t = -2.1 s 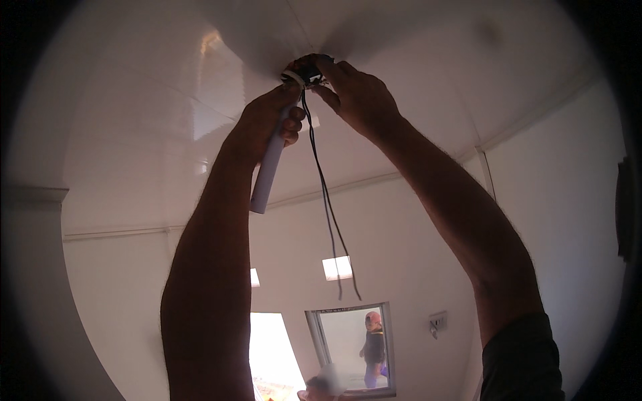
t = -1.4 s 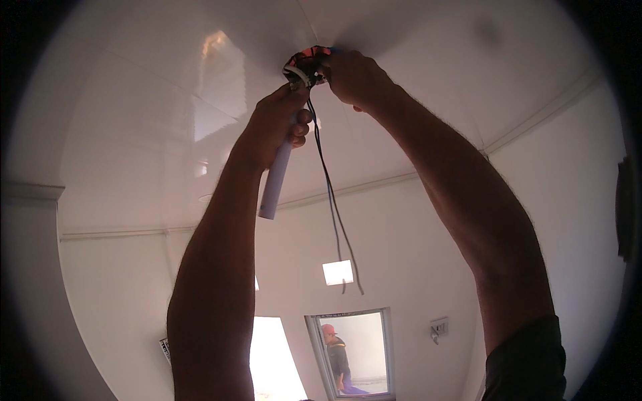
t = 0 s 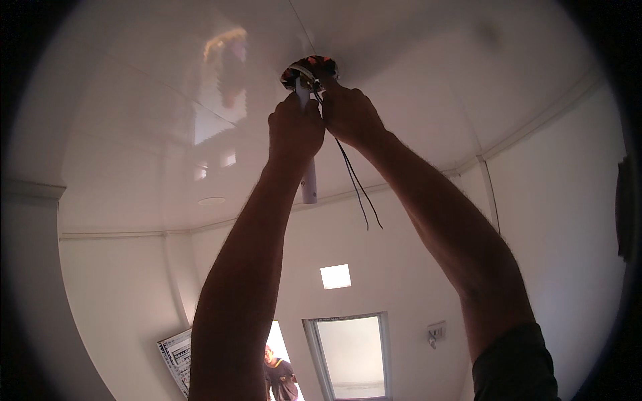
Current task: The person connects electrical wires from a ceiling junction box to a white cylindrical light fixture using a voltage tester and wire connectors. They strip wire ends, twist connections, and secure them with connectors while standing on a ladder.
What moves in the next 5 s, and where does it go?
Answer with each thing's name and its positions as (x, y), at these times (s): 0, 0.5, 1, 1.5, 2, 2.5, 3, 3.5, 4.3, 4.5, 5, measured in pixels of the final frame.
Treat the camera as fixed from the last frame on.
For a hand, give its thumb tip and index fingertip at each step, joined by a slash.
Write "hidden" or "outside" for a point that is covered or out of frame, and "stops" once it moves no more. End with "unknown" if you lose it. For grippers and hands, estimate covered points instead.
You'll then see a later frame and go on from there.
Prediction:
white cylindrical fixture rod: (307, 150) (307, 146) (306, 148) (295, 148) (310, 147) (297, 149) (286, 145) (271, 140) (273, 146) (273, 147) (294, 144)
long blue and black wire pair: (347, 162) (344, 167) (347, 156) (349, 94) (399, 187) (360, 208) (371, 214) (356, 225) (363, 221) (369, 226) (321, 191)
left hand: (310, 102)/(306, 110) (303, 96)/(314, 106) (309, 95)/(315, 112) (296, 100)/(317, 103) (314, 99)/(313, 100) (310, 98)/(298, 99) (304, 90)/(296, 102) (291, 90)/(285, 104) (295, 94)/(290, 103) (294, 96)/(290, 103) (306, 96)/(302, 104)
right hand: (325, 102)/(320, 78) (333, 95)/(326, 79) (323, 108)/(336, 99) (348, 97)/(351, 97) (349, 127)/(343, 129) (359, 183)/(343, 162) (391, 240)/(357, 222) (404, 285)/(348, 241) (420, 305)/(363, 342) (411, 265)/(382, 297) (323, 176)/(314, 183)

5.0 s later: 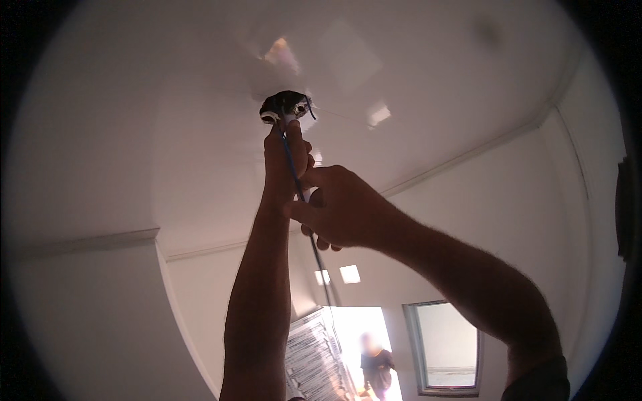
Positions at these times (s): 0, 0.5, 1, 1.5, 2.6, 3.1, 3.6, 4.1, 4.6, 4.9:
white cylindrical fixture rod: (302, 164) (308, 163) (315, 169) (323, 155) (323, 147) (324, 149) (322, 152) (324, 152) (321, 140) (338, 147)
long blue and black wire pair: (305, 211) (257, 201) (305, 213) (349, 87) (295, 124) (302, 150) (293, 131) (281, 108) stops
left hand: (294, 122)/(299, 126) (302, 125)/(298, 115) (309, 143)/(311, 140) (317, 135)/(318, 125) (321, 134)/(314, 123) (319, 134)/(313, 125) (318, 134)/(314, 131) (319, 137)/(313, 130) (321, 132)/(309, 123) (326, 130)/(323, 124)
right hand: (292, 202)/(302, 203) (250, 236)/(265, 225) (335, 247)/(346, 246) (385, 99)/(384, 91) (294, 122)/(290, 110) (319, 165)/(322, 151) (313, 151)/(313, 138) (278, 107)/(281, 100) (276, 105)/(279, 96) (273, 106)/(279, 99)

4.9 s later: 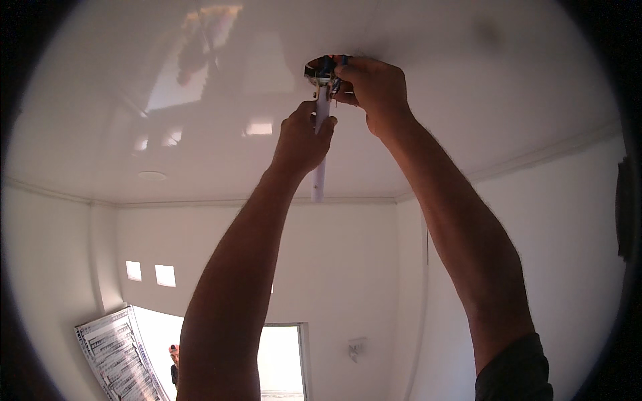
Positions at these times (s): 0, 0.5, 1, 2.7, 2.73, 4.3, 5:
white cylindrical fixture rod: (321, 140) (311, 140) (314, 121) (323, 114) (324, 115) (299, 123) (261, 187)
long blue and black wire pair: (339, 75) (359, 91) (334, 74) (336, 70) (338, 71) (321, 69) hidden
left hand: (329, 120)/(320, 112) (326, 107)/(322, 115) (322, 120)/(313, 108) (329, 118)/(318, 111) (329, 119)/(318, 112) (308, 120)/(304, 99) (298, 133)/(290, 132)
right hand: (336, 67)/(334, 66) (357, 93)/(352, 90) (336, 75)/(334, 68) (342, 67)/(342, 67) (341, 69)/(341, 68) (323, 67)/(323, 75) (305, 97)/(306, 103)

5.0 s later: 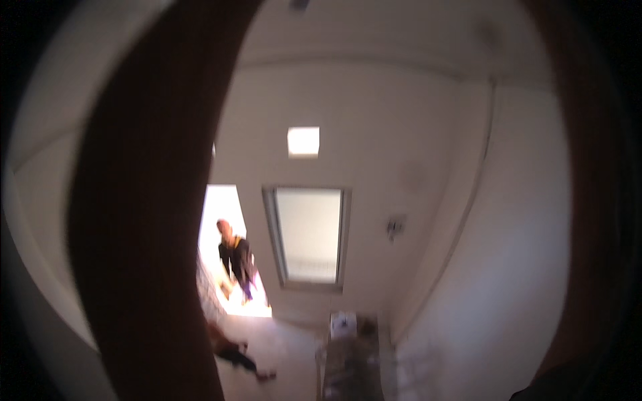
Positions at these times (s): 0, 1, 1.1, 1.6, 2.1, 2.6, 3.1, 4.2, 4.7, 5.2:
white cylindrical fixture rod: (299, 5) outside outside outside outside outside outside outside outside hidden

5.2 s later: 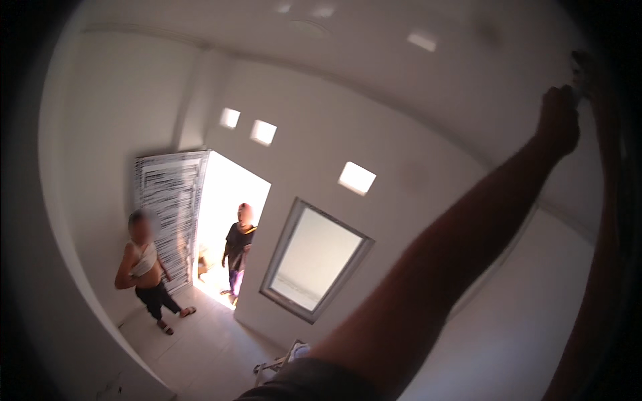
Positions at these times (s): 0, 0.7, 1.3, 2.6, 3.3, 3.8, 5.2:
white cylindrical fixture rod: (576, 96) (547, 100) (549, 99) stops
left hand: (571, 119)/(568, 108) (553, 106)/(550, 85) (552, 106)/(551, 94) (554, 106)/(550, 95) (555, 107)/(549, 94) stops

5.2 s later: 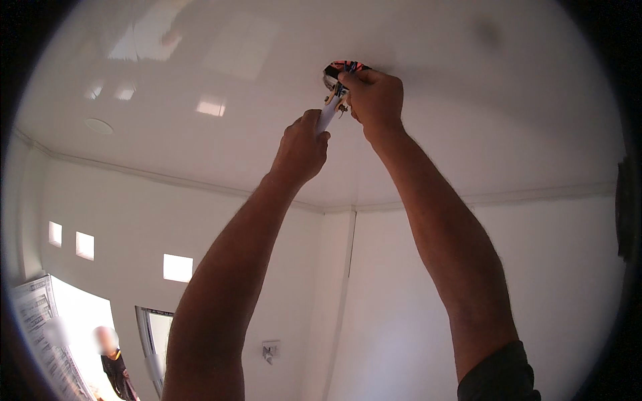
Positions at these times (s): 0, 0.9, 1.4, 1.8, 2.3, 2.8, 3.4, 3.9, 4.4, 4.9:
white cylindrical fixture rod: (323, 122) (303, 142) (306, 127) (279, 99) (281, 95) (286, 81) (286, 95) (274, 70) (260, 43) (245, 14)
long blue and black wire pair: (348, 71) (359, 80) (359, 80) (359, 80) (359, 80) (359, 80) (359, 80) hidden hidden hidden
short black wire: hidden (349, 94) (341, 83) (347, 85) (351, 94) (356, 104) (341, 108) hidden hidden hidden
left hand: (324, 133)/(318, 119) (334, 97)/(318, 133) (343, 88)/(316, 121) (327, 77)/(297, 85) (329, 79)/(309, 82) (340, 72)/(311, 73) (337, 75)/(310, 82) (321, 81)/(280, 83) unknown
right hand: (339, 75)/(344, 84) (362, 113)/(361, 102) (348, 94)/(347, 89) (341, 107)/(340, 104) (346, 105)/(344, 103) (355, 123)/(356, 117) (334, 128)/(319, 128) unknown

